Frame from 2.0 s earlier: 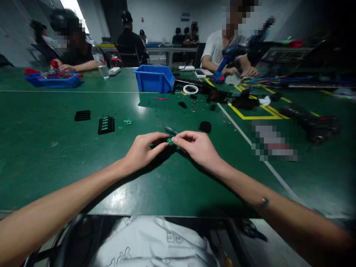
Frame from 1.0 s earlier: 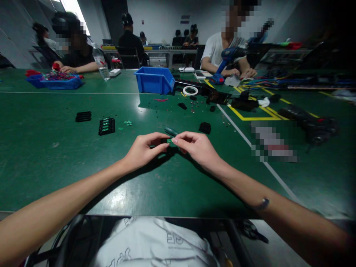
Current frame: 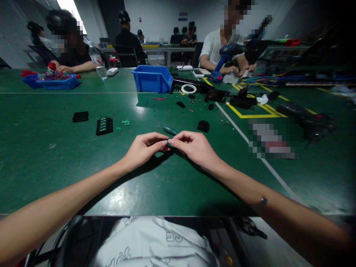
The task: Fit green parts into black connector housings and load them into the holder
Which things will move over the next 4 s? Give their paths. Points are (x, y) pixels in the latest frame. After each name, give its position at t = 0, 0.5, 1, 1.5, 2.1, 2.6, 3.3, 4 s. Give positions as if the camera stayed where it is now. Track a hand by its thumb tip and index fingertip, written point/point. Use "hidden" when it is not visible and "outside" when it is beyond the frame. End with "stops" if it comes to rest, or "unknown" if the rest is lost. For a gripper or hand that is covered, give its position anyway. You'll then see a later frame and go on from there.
left hand: (168, 143)/(170, 140) (168, 142)/(170, 141) (167, 142)/(170, 141) (166, 138)/(169, 139) (164, 137)/(167, 141) (164, 137)/(167, 141) (165, 135)/(168, 138) (165, 133)/(168, 137)
right hand: (169, 141)/(172, 145) (167, 141)/(173, 146) (168, 142)/(168, 146) (168, 139)/(166, 140) (167, 139)/(165, 141) (169, 137)/(167, 141) (172, 136)/(167, 136) (170, 133)/(166, 136)

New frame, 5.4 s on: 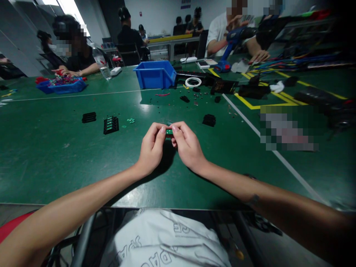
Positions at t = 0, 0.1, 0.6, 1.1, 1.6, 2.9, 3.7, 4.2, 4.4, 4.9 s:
left hand: (166, 128)/(170, 132) (167, 129)/(171, 132) (166, 128)/(170, 131) (165, 128)/(169, 127) (169, 135)/(168, 130) stops
right hand: (173, 128)/(170, 133) (173, 128)/(170, 133) (172, 128)/(169, 132) (175, 125)/(172, 126) (171, 130)/(174, 132) stops

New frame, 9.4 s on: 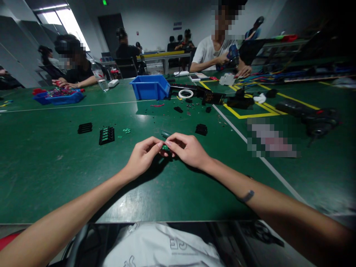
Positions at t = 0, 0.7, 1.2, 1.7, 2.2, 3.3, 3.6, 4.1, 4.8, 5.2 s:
left hand: (163, 144)/(165, 148) (163, 143)/(164, 147) (165, 142)/(164, 154) (163, 142)/(161, 154) (162, 140)/(160, 153) (159, 140)/(161, 149) (159, 141)/(163, 147) (159, 140)/(162, 147) (157, 138)/(158, 148) (149, 133)/(148, 139)
right hand: (166, 144)/(166, 147) (166, 144)/(166, 149) (165, 143)/(168, 147) (166, 143)/(165, 148) (166, 142)/(162, 145) (166, 140)/(160, 141) (166, 141)/(158, 140) (165, 140)/(157, 141) (161, 144)/(156, 140) (163, 150)/(161, 148)

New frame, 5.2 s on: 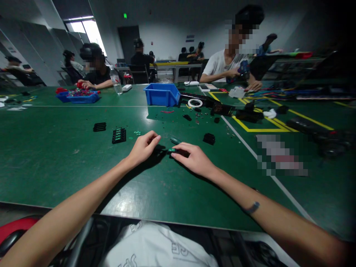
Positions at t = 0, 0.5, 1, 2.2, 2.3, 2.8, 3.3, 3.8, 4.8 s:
black connector housing with green parts: (171, 151) (170, 155) (172, 158) (178, 168) (179, 168) (180, 168) (179, 169) (177, 169) (178, 166)
green-handled screwdriver: (175, 141) (175, 141) (176, 143) (199, 149) (199, 149) (198, 145) (197, 150) (196, 152) (198, 147)
left hand: (161, 137)/(159, 142) (165, 153)/(164, 153) (174, 164)/(169, 160) (185, 180)/(177, 167) (186, 181)/(179, 167) (186, 179)/(186, 164) (186, 179)/(187, 169) (187, 178)/(180, 172) (181, 176)/(179, 164)
right hand: (173, 154)/(170, 153) (175, 154)/(173, 150) (178, 146)/(176, 143) (190, 133)/(200, 147) (191, 134)/(200, 150) (184, 142)/(195, 153) (181, 147)/(191, 156) (179, 149)/(190, 158) (196, 129)/(189, 136)

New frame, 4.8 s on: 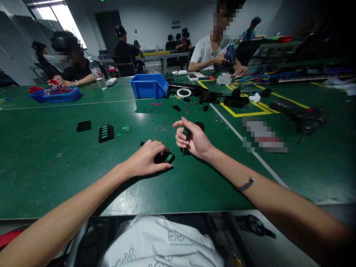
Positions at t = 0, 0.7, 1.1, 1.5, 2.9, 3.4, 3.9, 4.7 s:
black connector housing with green parts: (169, 158) (169, 158) (168, 155) (166, 145) (165, 153) stops
green-handled screwdriver: (186, 136) (181, 134) (177, 134) stops
left hand: (172, 167)/(169, 156) (169, 163)/(168, 158) (168, 158)/(166, 155) (164, 150)/(164, 146) (158, 152)/(161, 152) (157, 153)/(163, 156) stops
right hand: (182, 118)/(177, 126) (177, 137)/(174, 129) (175, 132)/(172, 131) (168, 151)/(163, 146) (172, 151)/(169, 154) stops

